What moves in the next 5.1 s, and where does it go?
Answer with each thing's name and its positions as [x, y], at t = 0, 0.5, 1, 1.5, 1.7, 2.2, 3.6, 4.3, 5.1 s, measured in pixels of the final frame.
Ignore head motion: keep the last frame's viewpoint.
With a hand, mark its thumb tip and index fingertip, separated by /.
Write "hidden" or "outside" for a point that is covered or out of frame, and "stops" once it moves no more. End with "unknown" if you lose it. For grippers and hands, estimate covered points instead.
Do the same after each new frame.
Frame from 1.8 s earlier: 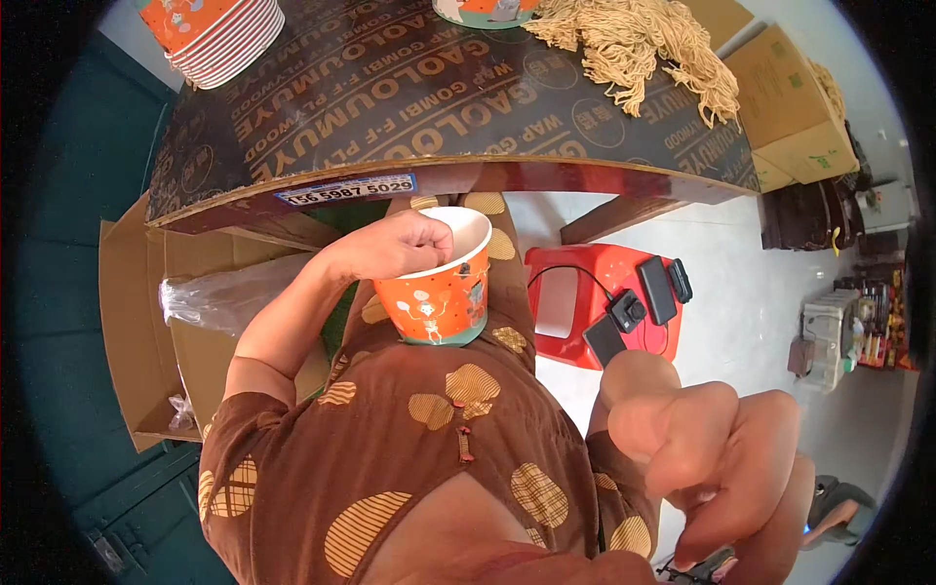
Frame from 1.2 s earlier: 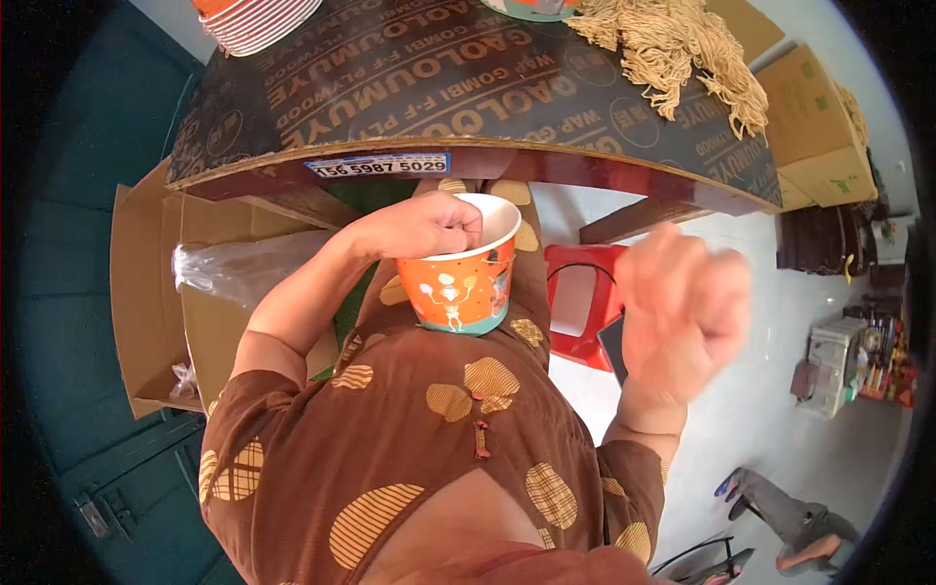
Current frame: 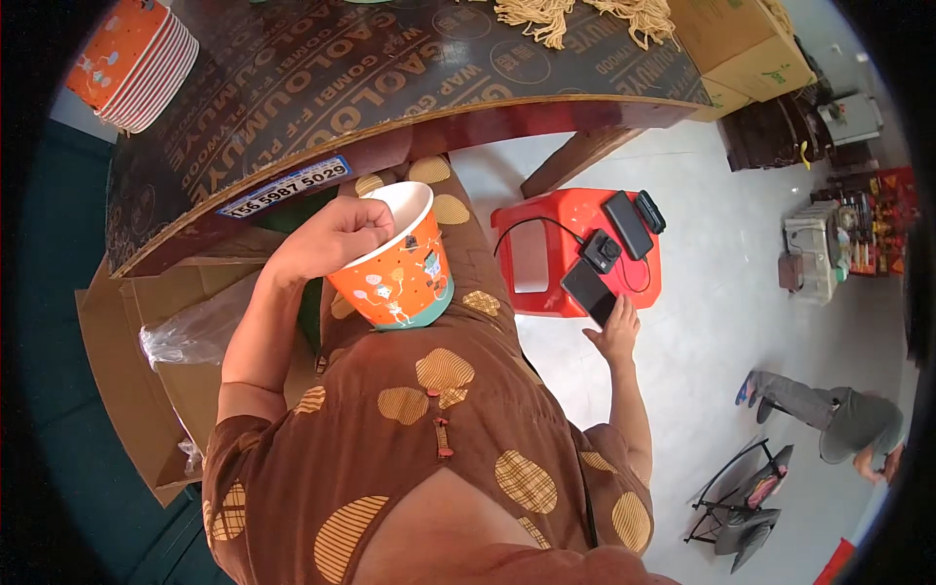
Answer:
right hand: [588, 331]/[622, 293] [595, 327]/[619, 291] [596, 328]/[617, 297] [594, 329]/[614, 301] [598, 327]/[617, 295] [606, 323]/[620, 287] [619, 317]/[607, 316] stops

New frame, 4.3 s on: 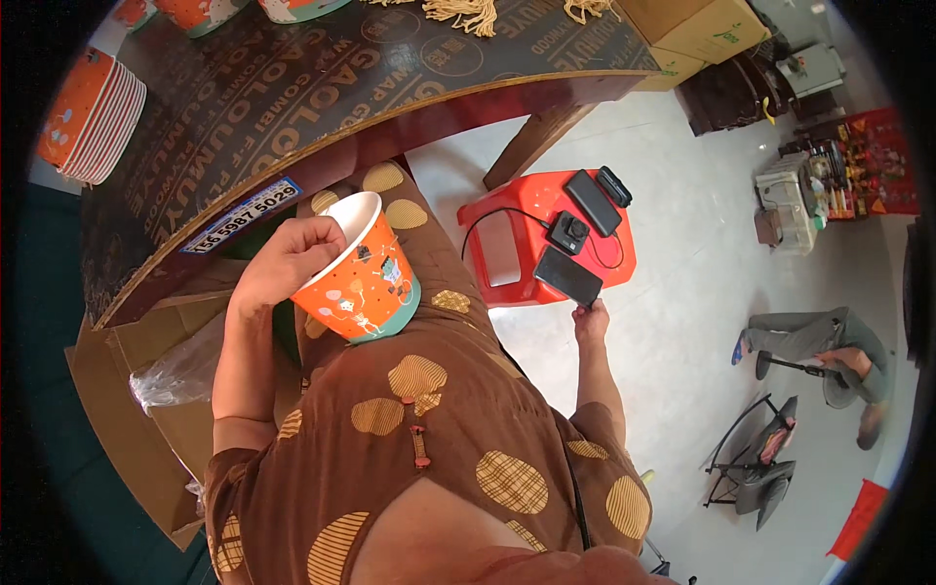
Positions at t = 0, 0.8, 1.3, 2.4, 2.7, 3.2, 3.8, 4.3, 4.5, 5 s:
left hand: [338, 249]/[337, 260] [338, 249]/[337, 260] [339, 248]/[337, 261] [342, 246]/[339, 260] [342, 248]/[339, 260] [342, 249]/[339, 260] [347, 249]/[344, 263] [348, 251]/[345, 262] [348, 252]/[345, 264] [363, 251]/[362, 258]
right hand: [594, 297]/[588, 298] [597, 294]/[583, 297] [565, 304]/[594, 277] [577, 295]/[586, 261] [576, 294]/[586, 261] [571, 303]/[587, 262] [589, 258]/[587, 262] [545, 240]/[540, 243] [502, 240]/[495, 237] [424, 273]/[419, 249]

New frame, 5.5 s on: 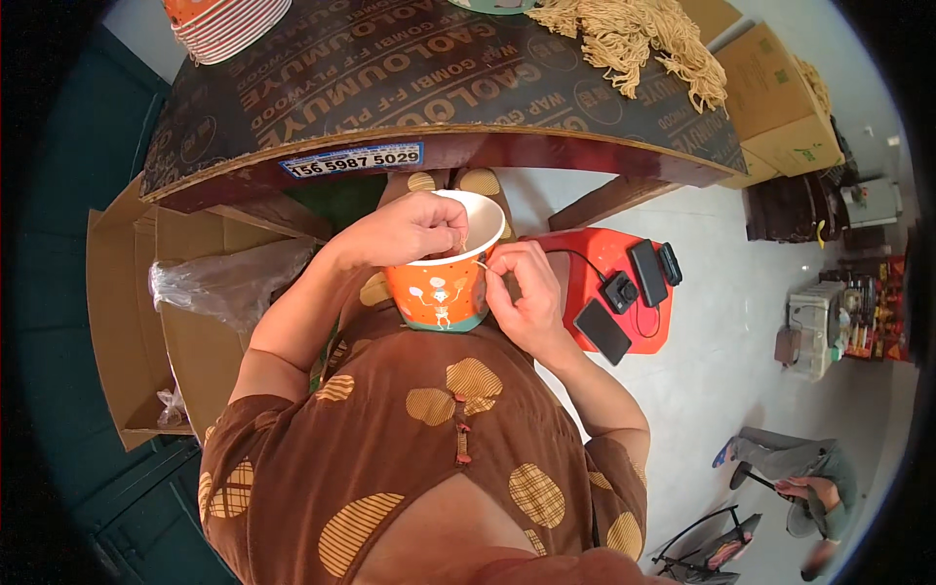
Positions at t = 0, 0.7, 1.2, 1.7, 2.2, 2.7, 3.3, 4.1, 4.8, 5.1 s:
piece of beige twine: [483, 266] [470, 242] [486, 244] [487, 251] [503, 249] [496, 244] [494, 238] [492, 231] [489, 251] [488, 249]
left hand: [456, 243]/[454, 249] [464, 233]/[464, 237] [472, 236]/[477, 243] [485, 244]/[486, 256] [487, 245]/[482, 253] [494, 258]/[484, 258] [495, 257]/[493, 254] [495, 260]/[485, 262] [488, 248]/[479, 257] [485, 245]/[477, 258]
right hand: [491, 273]/[498, 267] [482, 245]/[486, 242] [491, 230]/[488, 230] [494, 232]/[486, 233] [509, 223]/[499, 207] [490, 214]/[481, 195] [473, 222]/[466, 193] [490, 243]/[511, 259] [498, 254]/[503, 254] [501, 250]/[505, 251]

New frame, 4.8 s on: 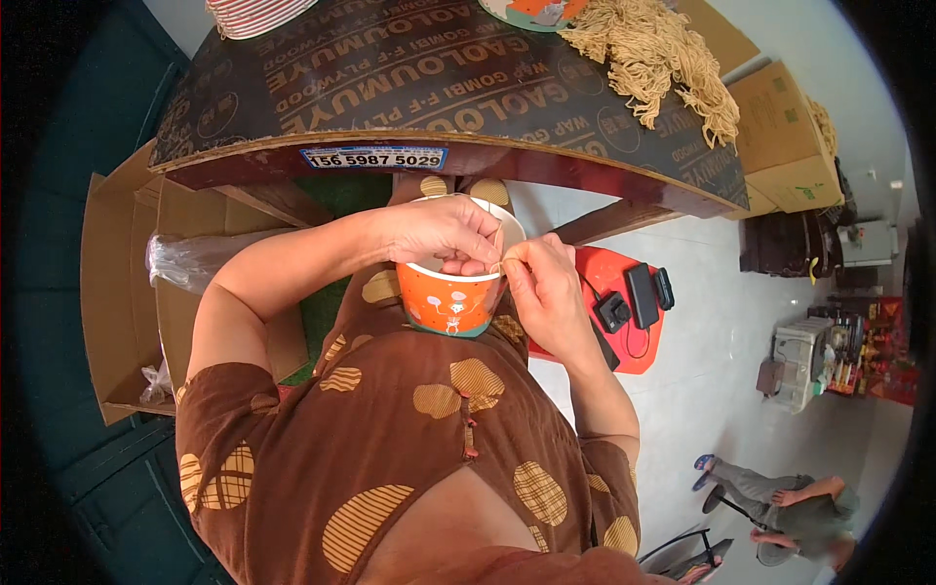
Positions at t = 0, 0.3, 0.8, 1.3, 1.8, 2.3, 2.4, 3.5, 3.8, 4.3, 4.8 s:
left hand: [498, 258]/[489, 266] [496, 255]/[486, 267] [496, 244]/[482, 260] [502, 259]/[488, 270] [498, 257]/[482, 272] [496, 259]/[485, 269] [492, 261]/[483, 269] [492, 260]/[472, 253] [493, 255]/[479, 251] stops
right hand: [508, 265]/[512, 266] [510, 262]/[514, 264] [511, 249]/[513, 252] [512, 255]/[517, 256] [505, 270]/[513, 268] [498, 280]/[500, 274] [498, 280]/[501, 274] [508, 258]/[498, 258] [504, 260]/[494, 254] [508, 246]/[490, 246] [505, 247]/[501, 256]

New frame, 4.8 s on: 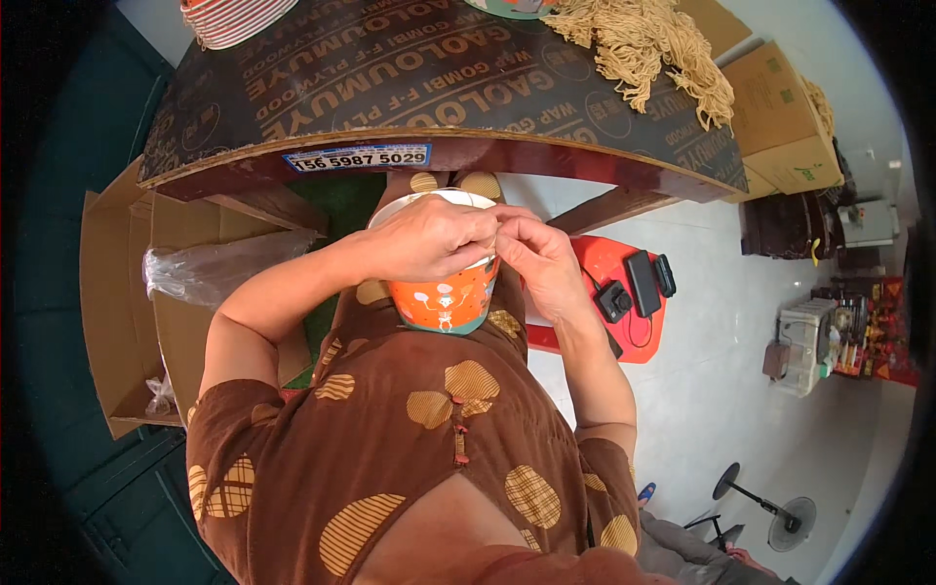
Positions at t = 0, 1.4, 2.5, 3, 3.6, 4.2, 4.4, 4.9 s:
right hand: [496, 240]/[493, 250] [508, 260]/[512, 259] [505, 252]/[511, 253] [504, 251]/[511, 248] [511, 257]/[515, 248] [501, 256]/[507, 253] stops

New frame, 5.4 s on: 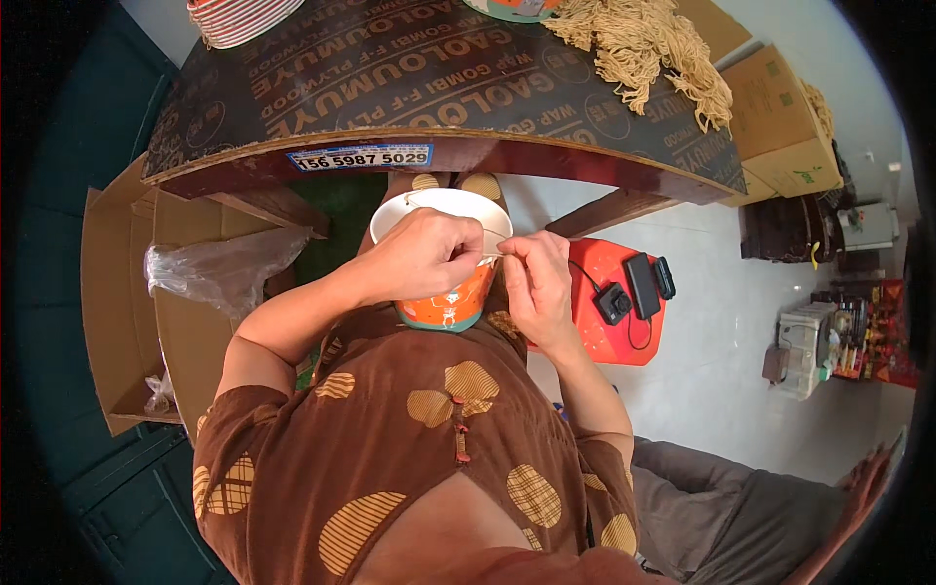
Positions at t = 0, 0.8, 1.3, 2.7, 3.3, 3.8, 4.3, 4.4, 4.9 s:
orange printed paper bucket: [442, 298] [443, 298] [442, 301] [444, 302] [446, 296] [445, 294] [446, 297] [446, 298] [451, 278]
piece of beige twine: [493, 256] [490, 260] [490, 250] [488, 253] [487, 251] [499, 251] [493, 232] [493, 231] [508, 237]
left hand: [467, 257]/[464, 259] [468, 263]/[467, 265] [472, 263]/[466, 268] [471, 262]/[470, 253] [478, 260]/[472, 256] [460, 258]/[458, 263] [458, 269]/[456, 271] [461, 271]/[459, 273] [424, 275]/[430, 269]
right hand: [507, 257]/[508, 249] [497, 264]/[503, 257] [496, 262]/[502, 256] [497, 253]/[497, 265] [495, 258]/[500, 260] [519, 245]/[525, 248] [515, 242]/[523, 248] [516, 240]/[522, 247] [534, 236]/[536, 243]

